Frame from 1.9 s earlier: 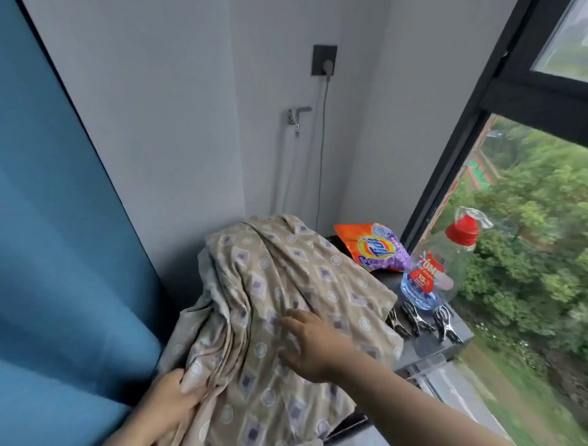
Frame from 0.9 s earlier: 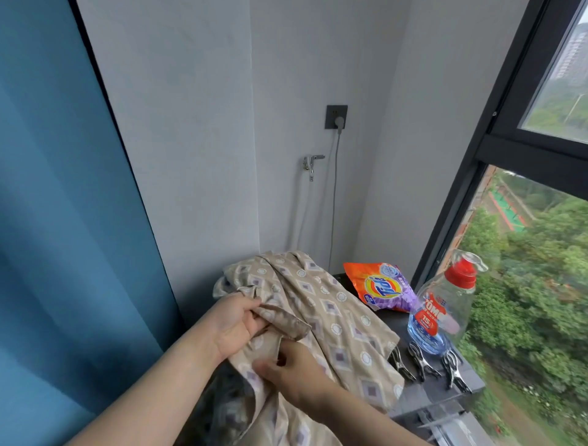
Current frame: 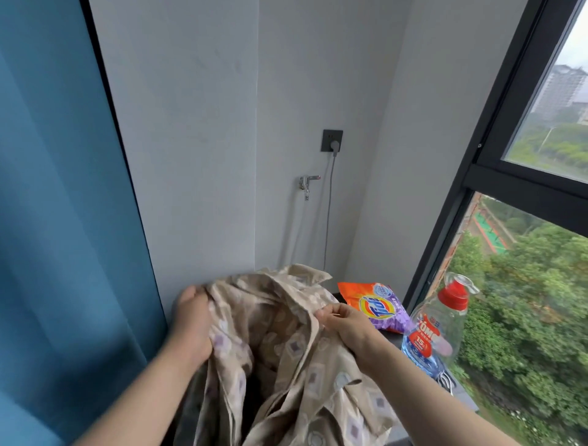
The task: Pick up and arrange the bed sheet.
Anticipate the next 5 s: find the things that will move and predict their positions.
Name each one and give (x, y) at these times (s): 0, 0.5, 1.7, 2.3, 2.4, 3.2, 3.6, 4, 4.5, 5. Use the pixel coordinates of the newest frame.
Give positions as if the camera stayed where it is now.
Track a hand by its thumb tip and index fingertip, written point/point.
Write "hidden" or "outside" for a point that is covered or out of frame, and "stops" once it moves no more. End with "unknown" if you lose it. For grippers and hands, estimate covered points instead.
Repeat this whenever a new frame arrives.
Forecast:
beige patterned bed sheet: (285, 359) (280, 337) (292, 344) (285, 334) (288, 334) (285, 328) (273, 324) (255, 324) (253, 334) (243, 316)
left hand: (208, 293)/(217, 294) (251, 244)/(246, 224) (287, 292)/(287, 274) (263, 328)/(267, 331) (263, 318)/(266, 319) (282, 268)/(271, 253) (230, 235)/(233, 239) (181, 191)/(178, 182) (190, 206)/(203, 210) (172, 224)/(186, 223)
right hand: (313, 317)/(320, 320) (293, 403)/(297, 359) (305, 316)/(307, 292) (306, 327)/(304, 323) (311, 340)/(305, 340) (295, 233)/(293, 233) (280, 392)/(273, 381) (341, 351)/(340, 354) (270, 338)/(294, 303) (287, 293)/(280, 294)

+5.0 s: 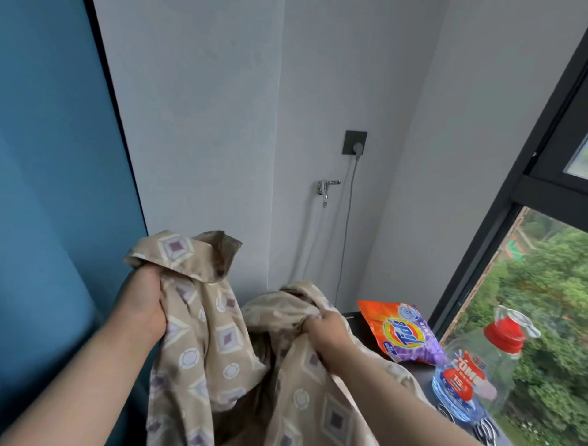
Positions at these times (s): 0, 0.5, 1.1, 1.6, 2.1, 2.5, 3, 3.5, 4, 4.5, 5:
beige patterned bed sheet: (257, 354) (280, 357) (294, 361) (307, 367) (301, 371) (300, 328) (311, 366) (286, 321) (307, 330) (292, 319) (297, 318)
left hand: (177, 244)/(194, 242) (215, 241)/(244, 250) (301, 321)/(271, 327) (262, 346)/(263, 341) (280, 367)/(264, 362) (263, 306)/(255, 304) (311, 369)/(306, 328) (214, 215)/(216, 207) (311, 266)/(311, 231) (270, 228)/(272, 232) (253, 250)/(248, 225)
right hand: (308, 324)/(299, 323) (349, 335)/(336, 319) (299, 325)/(309, 331) (376, 365)/(375, 367) (294, 329)/(308, 322) (336, 267)/(342, 274) (356, 345)/(371, 358) (351, 295)/(345, 303) (314, 243)/(319, 259) (315, 301)/(306, 301) (309, 245)/(318, 258)

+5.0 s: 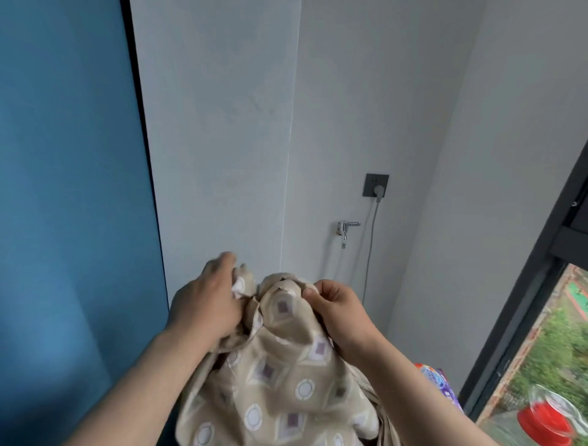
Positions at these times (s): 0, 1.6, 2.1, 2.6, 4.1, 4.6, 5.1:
beige patterned bed sheet: (280, 368) (260, 362) (263, 337) (244, 336) (275, 356) (274, 372) (282, 383)
left hand: (244, 290)/(243, 263) (230, 261)/(252, 247) (175, 230)/(193, 207) (172, 193)/(191, 157) (280, 297)/(281, 280) (295, 338)/(300, 282) (249, 350)/(266, 357)
right hand: (302, 288)/(309, 303) (282, 353)/(266, 328) (314, 304)/(305, 309) (281, 354)/(282, 370) (298, 321)/(303, 332) (301, 311)/(303, 322) (293, 366)/(294, 369)

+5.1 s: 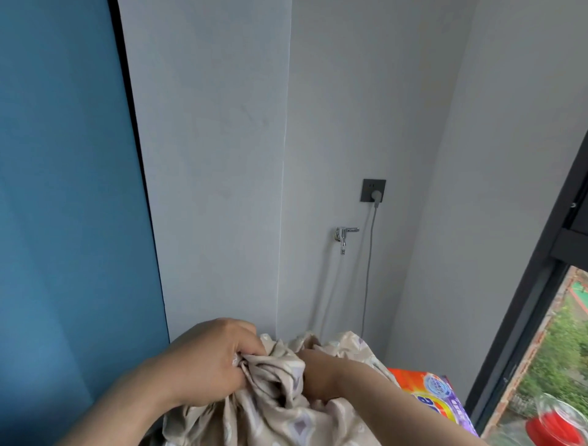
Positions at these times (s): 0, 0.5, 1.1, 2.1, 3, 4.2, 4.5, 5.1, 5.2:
beige patterned bed sheet: (280, 400) (284, 375) (297, 390) (318, 372) (318, 405) (303, 372) (287, 369) (261, 392) (263, 397)
left hand: (244, 367)/(261, 374) (281, 365)/(267, 331) (267, 398)/(277, 376) (225, 387)/(212, 367) (301, 388)/(296, 348) (264, 323)/(264, 260) (239, 280)/(241, 291) (224, 361)/(211, 361) (242, 374)/(229, 374)
right hand: (292, 380)/(293, 384) (292, 334)/(290, 326) (297, 320)/(297, 334) (444, 253)/(446, 249) (338, 335)/(339, 347) (343, 276)/(333, 276) (341, 328)/(330, 312) (308, 343)/(301, 359) (282, 360)/(283, 361)

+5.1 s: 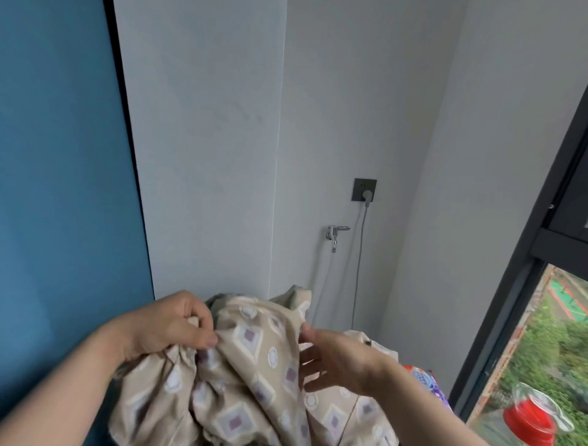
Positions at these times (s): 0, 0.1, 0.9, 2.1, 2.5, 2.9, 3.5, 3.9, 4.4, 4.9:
beige patterned bed sheet: (253, 382) (255, 386) (267, 390) (290, 365) (278, 368) (299, 371) (301, 376) (278, 363) (276, 350) (304, 356)
left hand: (218, 349)/(205, 351) (235, 362)/(221, 364) (225, 309)/(223, 305) (245, 259)/(242, 267) (246, 285)/(261, 245) (316, 318)/(321, 300) (309, 326)/(321, 289) (267, 277)/(264, 274) (235, 267)/(230, 266) (306, 287)/(312, 285)
right hand: (299, 335)/(292, 351) (274, 351)/(274, 353) (285, 347)/(291, 318) (335, 329)/(326, 305) (346, 310)/(342, 308) (336, 297)/(330, 276) (314, 296)/(325, 306) (338, 347)/(337, 350) (349, 310)/(359, 311) (352, 296)/(338, 279)

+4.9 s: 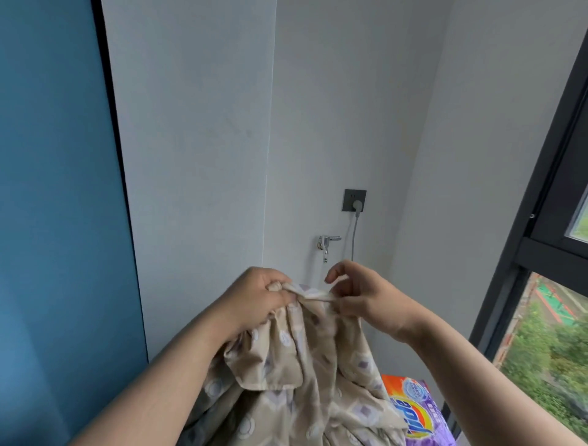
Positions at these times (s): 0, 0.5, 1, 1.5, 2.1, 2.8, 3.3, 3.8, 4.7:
beige patterned bed sheet: (294, 372) (272, 343) (275, 313) (268, 366) (258, 370) (272, 366) (264, 360) (280, 354) (267, 360)
left hand: (296, 301)/(302, 299) (239, 236)/(245, 234) (294, 215)/(272, 215) (261, 282)/(264, 295) (242, 298)/(246, 302) (291, 297)/(289, 289) (256, 271)/(262, 272) (283, 287)/(264, 298) (218, 291)/(226, 285)
right hand: (342, 309)/(328, 292) (363, 281)/(353, 293) (285, 98)/(312, 108) (292, 270)/(306, 293) (310, 330)/(321, 338) (303, 284)/(290, 276) (319, 342)/(322, 347) (324, 219)/(310, 208) (353, 290)/(349, 286)

